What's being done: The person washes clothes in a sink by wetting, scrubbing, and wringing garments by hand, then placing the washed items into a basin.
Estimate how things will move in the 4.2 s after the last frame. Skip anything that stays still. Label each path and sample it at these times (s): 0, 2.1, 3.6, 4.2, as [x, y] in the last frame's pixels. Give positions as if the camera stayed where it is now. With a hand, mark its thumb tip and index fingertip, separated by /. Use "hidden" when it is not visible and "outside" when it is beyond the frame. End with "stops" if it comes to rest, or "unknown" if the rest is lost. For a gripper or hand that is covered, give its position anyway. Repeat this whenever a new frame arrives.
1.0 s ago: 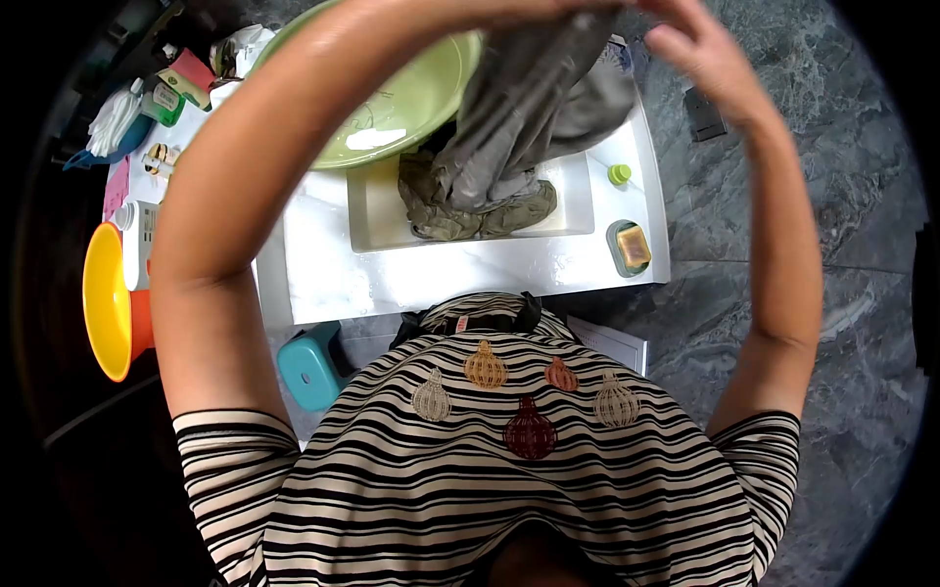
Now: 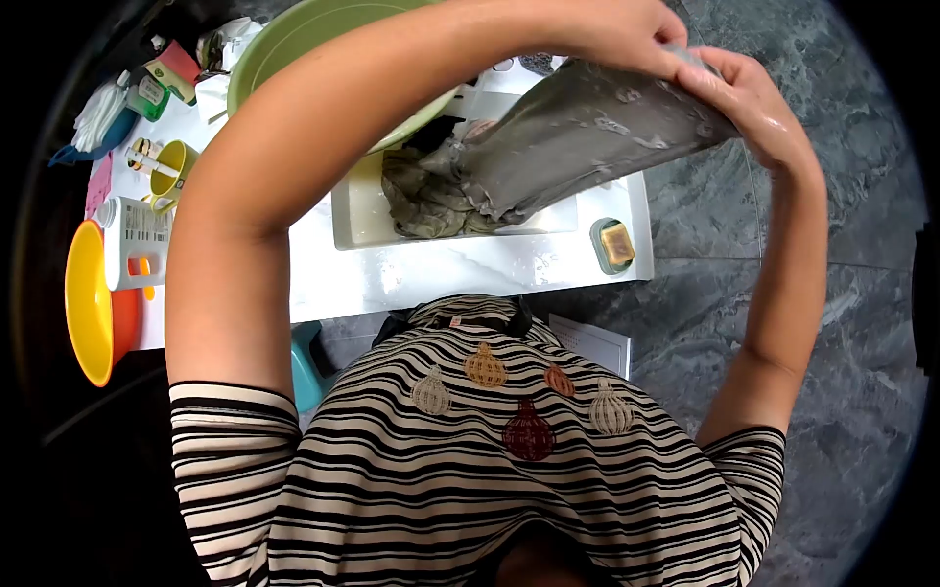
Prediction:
large gray garment: [587, 135] [642, 71] [645, 101] [591, 74]
left hand: [682, 83]/[667, 70] outside [506, 26]/[506, 25] outside

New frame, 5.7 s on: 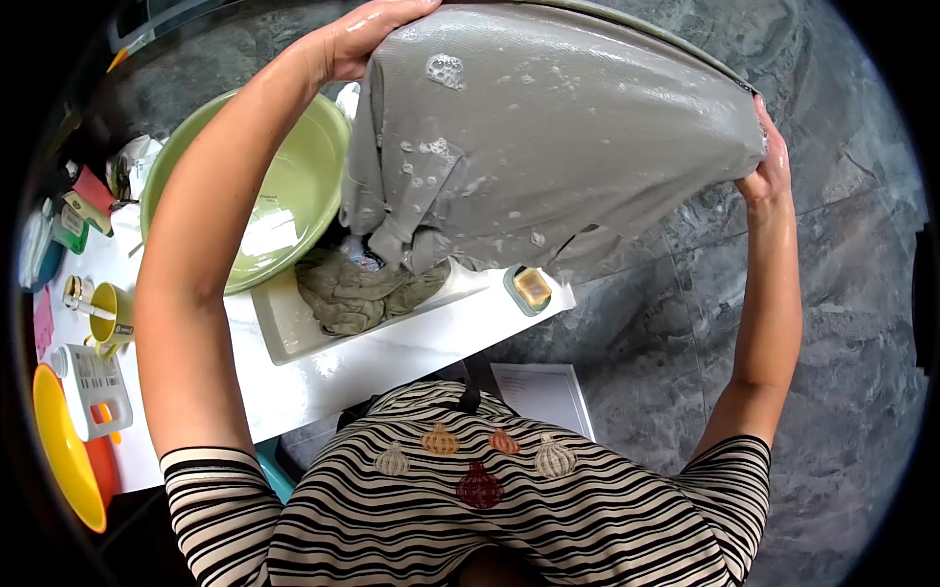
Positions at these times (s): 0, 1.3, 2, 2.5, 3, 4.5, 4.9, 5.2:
large gray garment: [536, 139] [379, 267] [386, 279] [399, 285] [384, 266] [388, 264] [393, 263] [431, 255]
olive green garment: [364, 293] [364, 293] [364, 293] [335, 281] [395, 280] [384, 309] [390, 311] [367, 323]
small black garment: hidden [341, 219] [373, 226] [377, 245] [372, 232] [360, 215] [385, 224] [391, 235]
left hand: [441, 5]/[457, 17] [314, 256]/[298, 249] [369, 227]/[363, 242] [382, 285]/[370, 263] [375, 220]/[359, 227] [310, 240]/[298, 241] [352, 238]/[343, 231] [381, 285]/[378, 265]
right hand: [753, 100]/[730, 93] [435, 232]/[444, 224] [382, 212]/[370, 226] [393, 275]/[391, 259] [373, 228]/[383, 228] [368, 184]/[370, 190] [368, 223]/[369, 236] [386, 280]/[383, 265]

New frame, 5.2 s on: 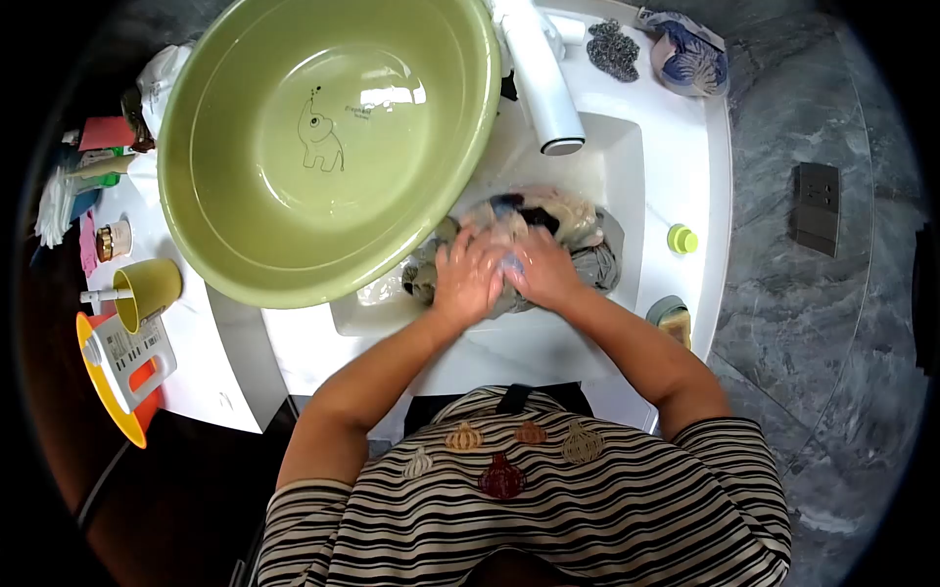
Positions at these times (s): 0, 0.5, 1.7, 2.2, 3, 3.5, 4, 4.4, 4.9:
large gray garment: [580, 264] [511, 241] [583, 249] [510, 253] [497, 226] [515, 212] [502, 227] [493, 243] [503, 255]
olive green garment: [470, 286] [512, 289] [419, 260] [514, 287] [485, 283] [510, 268] [504, 268] [505, 273] [501, 293]
small black garment: [535, 220] hidden [509, 290] [506, 206] [458, 171] [404, 263] stops
beige underwear: [573, 220] hidden hidden hidden hidden [521, 234] stops
pink underwear: [536, 201] hidden [494, 219] [501, 196] [512, 165] [470, 191] hidden hidden hidden
left hand: [499, 274]/[504, 246] [479, 163]/[468, 165] [491, 299]/[499, 253] [493, 185]/[487, 171] [414, 231]/[419, 239] [509, 253]/[481, 252] [474, 175]/[441, 172] [490, 181]/[481, 174] [506, 245]/[502, 228]
right hand: [508, 268]/[511, 245] [487, 172]/[497, 177] [510, 282]/[515, 246] [513, 174]/[518, 174] [570, 186]/[577, 187] [514, 145]/[519, 158] [567, 182]/[572, 175] [524, 179]/[507, 182] [515, 239]/[520, 237]

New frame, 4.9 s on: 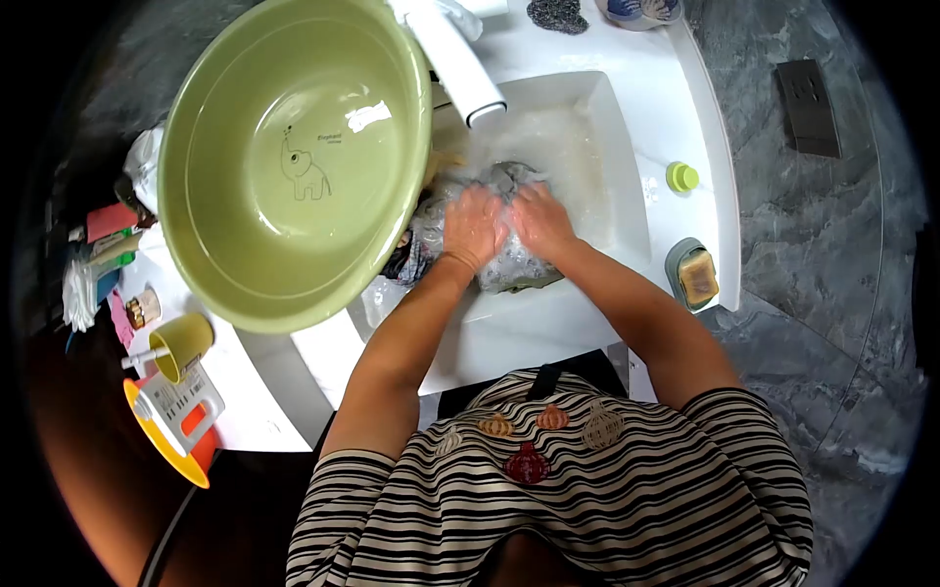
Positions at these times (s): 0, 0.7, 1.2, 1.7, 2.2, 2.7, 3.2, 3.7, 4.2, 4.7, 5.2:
large gray garment: [502, 235] [518, 203] [518, 264] [503, 198] [506, 221] [514, 234] [489, 269] [499, 231] [509, 242] [479, 260] [487, 242]
olive green garment: [517, 271] [523, 250] [535, 257] [521, 253] [548, 249] [550, 225] [515, 235] [494, 237] [537, 227] [507, 235] [501, 243]
left hand: [503, 224]/[496, 208] [492, 137]/[477, 138] [513, 261]/[506, 231] [504, 208]/[496, 184] [472, 170]/[478, 181] [470, 179]/[463, 166] [499, 245]/[492, 228] [508, 216]/[499, 201] [494, 171]/[485, 172] [487, 295]/[484, 269] [488, 223]/[471, 211]
right hand: [511, 217]/[516, 213] [497, 135]/[504, 141] [524, 250]/[528, 229] [508, 204]/[512, 183] [554, 144]/[554, 155] [555, 157]/[559, 138] [514, 250]/[511, 209] [510, 207]/[506, 188] [507, 152]/[524, 162] [538, 267]/[530, 229] [495, 203]/[508, 198]

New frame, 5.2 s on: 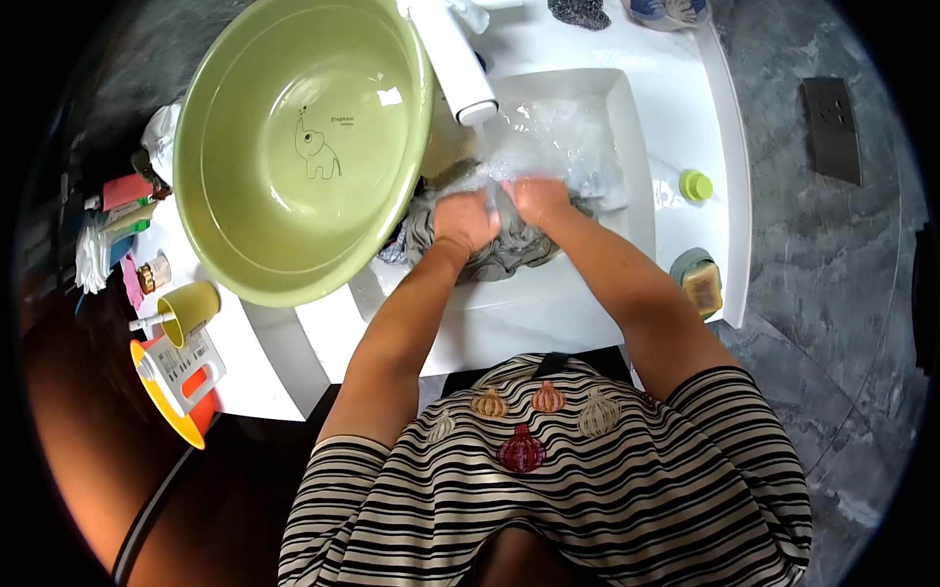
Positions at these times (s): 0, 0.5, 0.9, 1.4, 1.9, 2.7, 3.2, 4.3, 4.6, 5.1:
large gray garment: [485, 235] [462, 330] [432, 355] [440, 303] stops
olive green garment: [507, 235] [482, 343] [473, 379] [492, 308] stops
small black garment: [392, 239] [392, 239] [392, 239] [392, 239] [392, 239] [465, 199] [430, 188] stops
beige underwear: [448, 154] [448, 154] [448, 154] [465, 178] [506, 228] [575, 209] [585, 220] [515, 232] [524, 233] [553, 231]
pink underwear: hidden hidden hidden hidden [501, 218] [529, 180] [537, 163] [510, 188] [521, 198] [526, 183]
left hand: [496, 214]/[481, 200] [470, 254]/[454, 227] [448, 274]/[441, 247] [448, 259]/[440, 235] [440, 235]/[424, 229] [434, 199]/[429, 186] [500, 216]/[502, 196] [486, 151]/[523, 163] [527, 174]/[546, 171] [464, 164]/[484, 167]
right hand: [505, 195]/[519, 190] [485, 228]/[492, 208] [475, 242]/[469, 227] [490, 187]/[491, 179] [538, 233]/[545, 236] [582, 212]/[593, 191] [555, 174]/[570, 147] [518, 233]/[514, 202] [522, 220]/[529, 207] [559, 218]/[561, 174]

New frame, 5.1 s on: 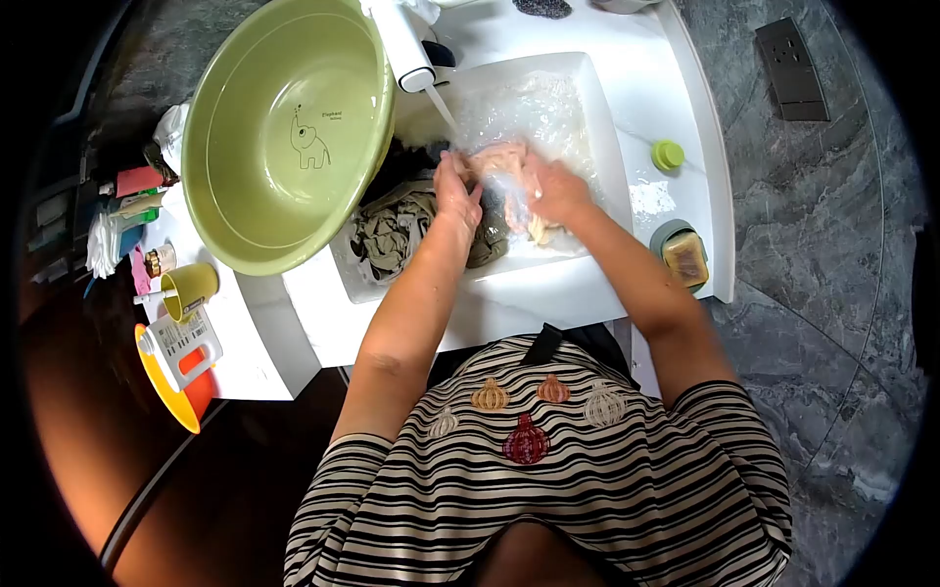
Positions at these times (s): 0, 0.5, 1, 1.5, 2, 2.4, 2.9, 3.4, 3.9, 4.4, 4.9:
beige underwear: [532, 213] [469, 211] [540, 187] [499, 200] [512, 198] [477, 190] [468, 176] [460, 175] [539, 153] [585, 165] [547, 183]
pink underwear: [499, 164] [480, 171] [500, 158] [474, 166] [498, 169] [453, 176] [515, 154] [507, 146] stops
left hand: [439, 149]/[461, 154] [460, 139]/[496, 150] [442, 145]/[479, 142] [434, 147]/[475, 142] [485, 160]/[520, 161] [425, 165]/[460, 159] [410, 201]/[389, 188] [383, 201]/[384, 200] [396, 199]/[389, 201] [414, 202]/[414, 194] [409, 246]/[406, 253]
right hand: [533, 196]/[534, 156] [460, 228]/[462, 220] [544, 137]/[555, 133] [499, 205]/[492, 188] [513, 140]/[525, 143] [537, 170]/[539, 152] [564, 167]/[566, 152] [538, 151]/[536, 145] [681, 153]/[627, 76] [794, 162]/[772, 53] [653, 146]/[660, 98]

